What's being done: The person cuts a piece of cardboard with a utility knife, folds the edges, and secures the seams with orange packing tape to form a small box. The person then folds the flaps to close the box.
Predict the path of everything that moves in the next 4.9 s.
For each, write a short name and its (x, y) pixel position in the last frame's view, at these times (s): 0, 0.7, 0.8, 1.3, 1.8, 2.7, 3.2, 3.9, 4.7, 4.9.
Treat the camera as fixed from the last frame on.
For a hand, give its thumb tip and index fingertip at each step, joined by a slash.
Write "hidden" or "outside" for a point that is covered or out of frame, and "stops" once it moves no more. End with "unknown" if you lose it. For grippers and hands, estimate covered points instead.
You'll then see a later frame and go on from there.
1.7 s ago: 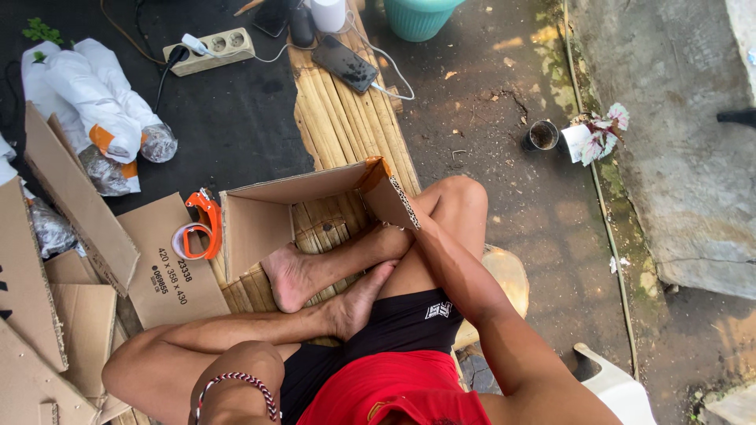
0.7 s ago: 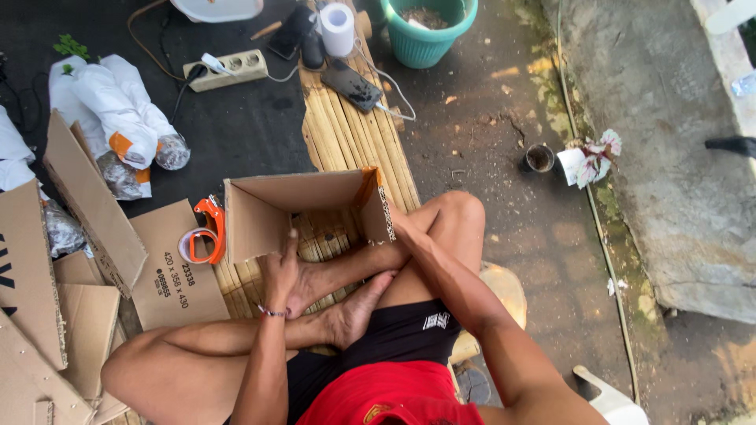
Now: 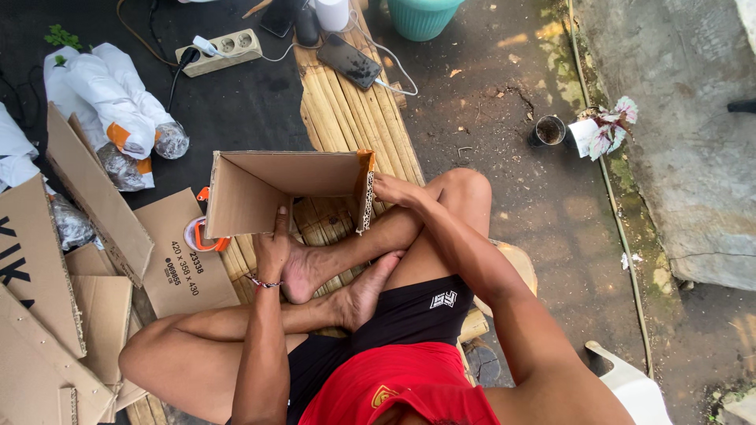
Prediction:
folded cardboard box with orange-taped seam: (293, 183) (296, 171) (267, 150) (267, 113) (306, 105) (299, 98) (304, 89) (287, 105) (300, 148) (307, 149)
flat cardboard strip with barcode and red stamp: (38, 364) (38, 364) (38, 364) (38, 364) (38, 364) (38, 364) (45, 386) outside (238, 71) (225, 58)
left hand: (282, 209)/(278, 203) (260, 191)/(254, 175) (248, 181)/(247, 171) (279, 171)/(272, 170) (305, 180)/(266, 158) (180, 249)/(140, 274) (55, 316)/(27, 362) outside (179, 65)/(130, 38) (199, 74)/(161, 44)
right hand: (364, 181)/(358, 178) (359, 167)/(351, 148) (342, 142)/(335, 136) (327, 101)/(319, 111) (339, 113)/(335, 118) (346, 102)/(340, 102) (347, 113)/(344, 115) (355, 77)/(348, 74) (356, 67)/(345, 60) (353, 68)/(340, 64)

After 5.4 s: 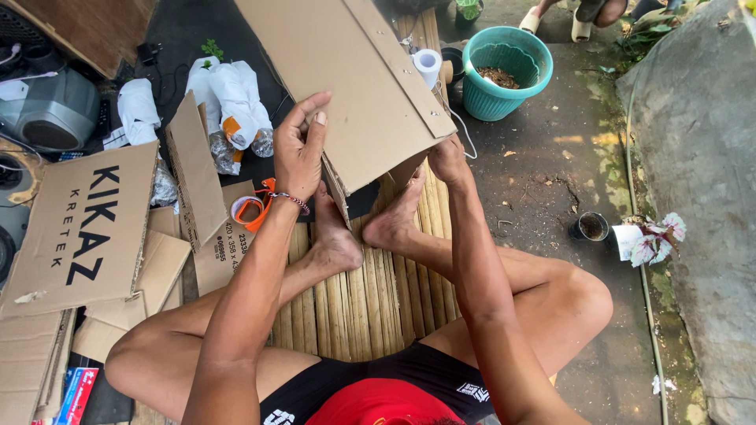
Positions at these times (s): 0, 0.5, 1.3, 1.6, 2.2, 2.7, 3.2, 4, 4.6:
folded cardboard box with orange-taped seam: (384, 177) (377, 137) (366, 156) (376, 155) (382, 132) (393, 150) (385, 140) (318, 148) (351, 172)
flat cardboard strip with barcode and red stamp: (348, 83) (325, 10) (458, 90) (475, 82) (551, 51) (521, 58) (542, 71) (424, 116) (406, 65)
left hand: (324, 113)/(317, 89) (307, 47)/(301, 8) (361, 124)/(376, 94) (374, 129)/(386, 96) (367, 160)/(361, 101) (392, 118)/(370, 111) (411, 75)/(420, 71) (274, 35)/(279, 25) (305, 136)/(317, 90)
right hand: (432, 140)/(423, 135) (421, 131)/(414, 129) (421, 105)/(417, 102) (425, 132)/(436, 101) (635, 101)/(631, 81) (590, 125)/(577, 105) (569, 136)/(556, 114) (423, 181)/(387, 153) (457, 78)/(424, 94)

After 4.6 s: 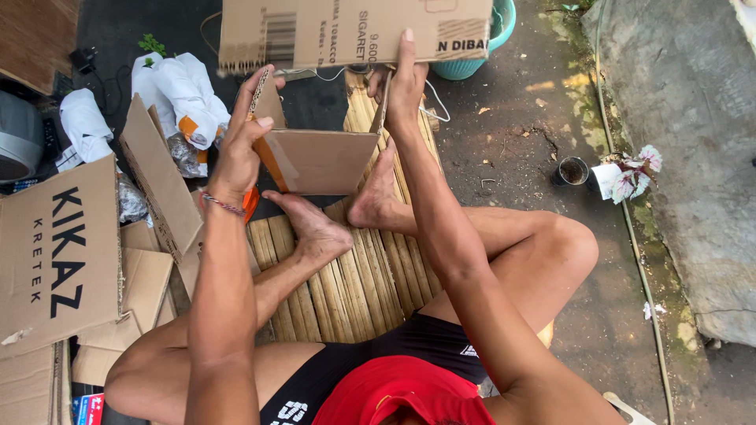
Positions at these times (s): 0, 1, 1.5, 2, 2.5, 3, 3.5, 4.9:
folded cardboard box with orange-taped seam: (319, 153) (349, 130) (325, 184) (302, 139) (305, 116) (338, 125) (338, 119) (349, 107)
flat cardboard strip with barcode and red stamp: (354, 29) (521, 11) (354, 77) (333, 53) (344, 38) (368, 37) (392, 25) (393, 5)
left hand: (262, 122)/(266, 70) (395, 87)/(359, 81) (318, 227)/(272, 174) (228, 146)/(228, 116) (222, 112)/(227, 82) (280, 100)/(285, 80) (282, 89)/(289, 77) (284, 74)/(286, 63)
right hand: (413, 36)/(382, 59) (450, 4)/(444, 32) (377, 83)/(369, 79) (375, 50)/(373, 31) (387, 26)/(376, 26) (408, 55)/(392, 68) (417, 49)/(411, 36) (394, 18)/outside

